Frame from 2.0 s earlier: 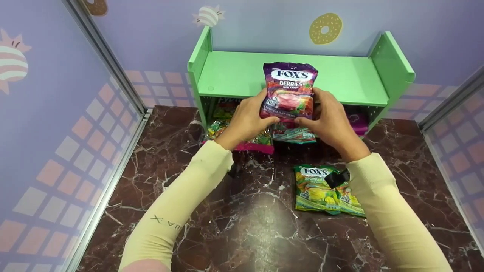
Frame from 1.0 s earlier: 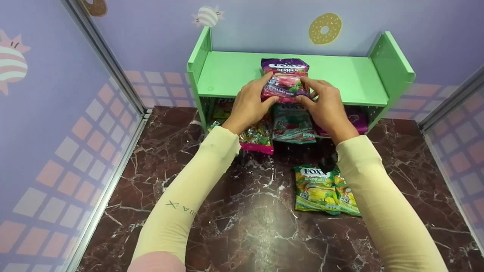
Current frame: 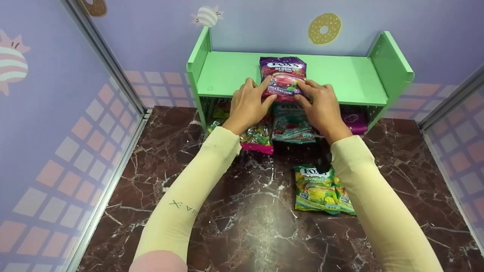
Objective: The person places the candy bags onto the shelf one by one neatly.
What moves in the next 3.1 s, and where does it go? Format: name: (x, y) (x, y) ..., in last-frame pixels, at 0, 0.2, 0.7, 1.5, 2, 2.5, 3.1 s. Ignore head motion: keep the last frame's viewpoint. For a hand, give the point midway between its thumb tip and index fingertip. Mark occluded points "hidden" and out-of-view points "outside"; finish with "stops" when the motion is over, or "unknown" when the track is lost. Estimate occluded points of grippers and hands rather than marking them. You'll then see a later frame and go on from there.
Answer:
purple Fox's Berries candy bag: (284, 78) (283, 78) (282, 78) (283, 78) (282, 78) (272, 78) (258, 77)
left hand: (271, 83) (269, 83) (266, 100) (272, 159) (257, 176) (247, 181) (243, 184)
right hand: (294, 85) (293, 84) (294, 83) (295, 84) (294, 84) (284, 83) (268, 82)

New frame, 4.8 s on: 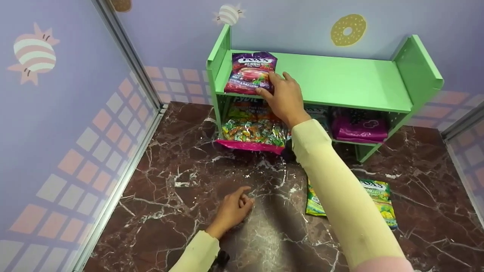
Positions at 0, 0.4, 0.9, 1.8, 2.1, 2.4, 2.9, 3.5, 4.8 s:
green Fox's Spring Tea candy bag: (315, 198) (315, 198) (315, 198) (315, 198) (315, 198) (315, 198) (315, 198) (315, 198) (341, 195)
left hand: (251, 191) (251, 189) (253, 185) (251, 166) (256, 167) (265, 168) (281, 173) (292, 185) (306, 197)
right hand: (261, 78) (263, 77) (279, 84) (306, 130) (322, 142) (341, 152) (363, 167) (357, 187) (337, 201)

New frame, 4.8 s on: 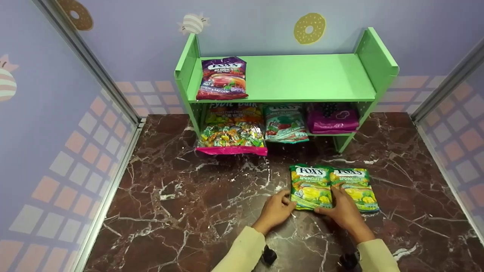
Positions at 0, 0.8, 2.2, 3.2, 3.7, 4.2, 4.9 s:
green Fox's Spring Tea candy bag: (311, 187) (306, 189) (306, 186) (305, 178) (305, 172) (302, 163) (299, 151)
left hand: (291, 193) (292, 196) (291, 192) (291, 186) (288, 182) (284, 176) (281, 164)
right hand: (321, 193) (315, 197) (314, 193) (314, 187) (314, 182) (311, 176) (309, 164)

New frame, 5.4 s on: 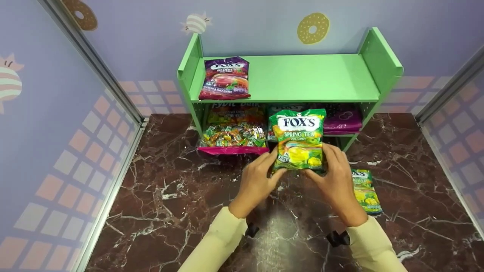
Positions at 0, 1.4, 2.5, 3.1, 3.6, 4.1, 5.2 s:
green Fox's Spring Tea candy bag: (299, 140) (294, 111) (289, 96) (287, 92) (285, 87) (284, 84) (283, 79)
left hand: (280, 154) (276, 123) (273, 98) (272, 94) (272, 91) (271, 89) (269, 83)
right hand: (309, 154) (305, 120) (302, 98) (298, 94) (296, 91) (295, 88) (293, 82)

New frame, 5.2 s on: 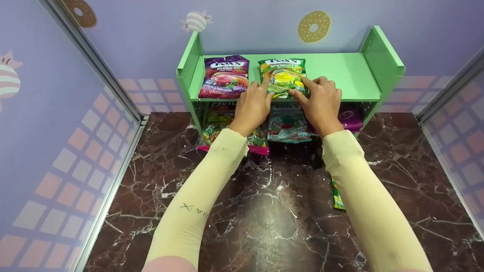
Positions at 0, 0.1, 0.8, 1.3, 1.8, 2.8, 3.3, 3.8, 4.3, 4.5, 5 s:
green Fox's Spring Tea candy bag: (337, 196) (337, 196) (337, 196) (337, 196) (337, 196) (337, 196) (337, 196) (337, 196) (337, 196) (337, 196) (366, 188)
left hand: (270, 82) (269, 81) (265, 83) (278, 95) (293, 108) (314, 136) (316, 147) (316, 157) (315, 165) (312, 168) (309, 176)
right hand: (294, 81) (293, 80) (299, 81) (316, 91) (332, 108) (355, 140) (361, 153) (363, 167) (365, 178) (364, 182) (363, 190)

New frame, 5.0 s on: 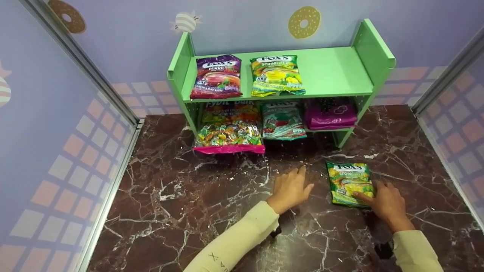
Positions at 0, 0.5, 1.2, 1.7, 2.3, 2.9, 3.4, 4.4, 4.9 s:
green Fox's Spring Tea candy bag: (351, 184) (350, 184) (346, 184) (339, 186) (331, 187) (324, 187) stops
left hand: (305, 173) (303, 181) (301, 186) (302, 186) (303, 189) (301, 187) (302, 195) (303, 198) (304, 194)
right hand: (360, 184) (360, 186) (355, 187) (348, 189) (340, 190) (332, 192) (328, 193) stops

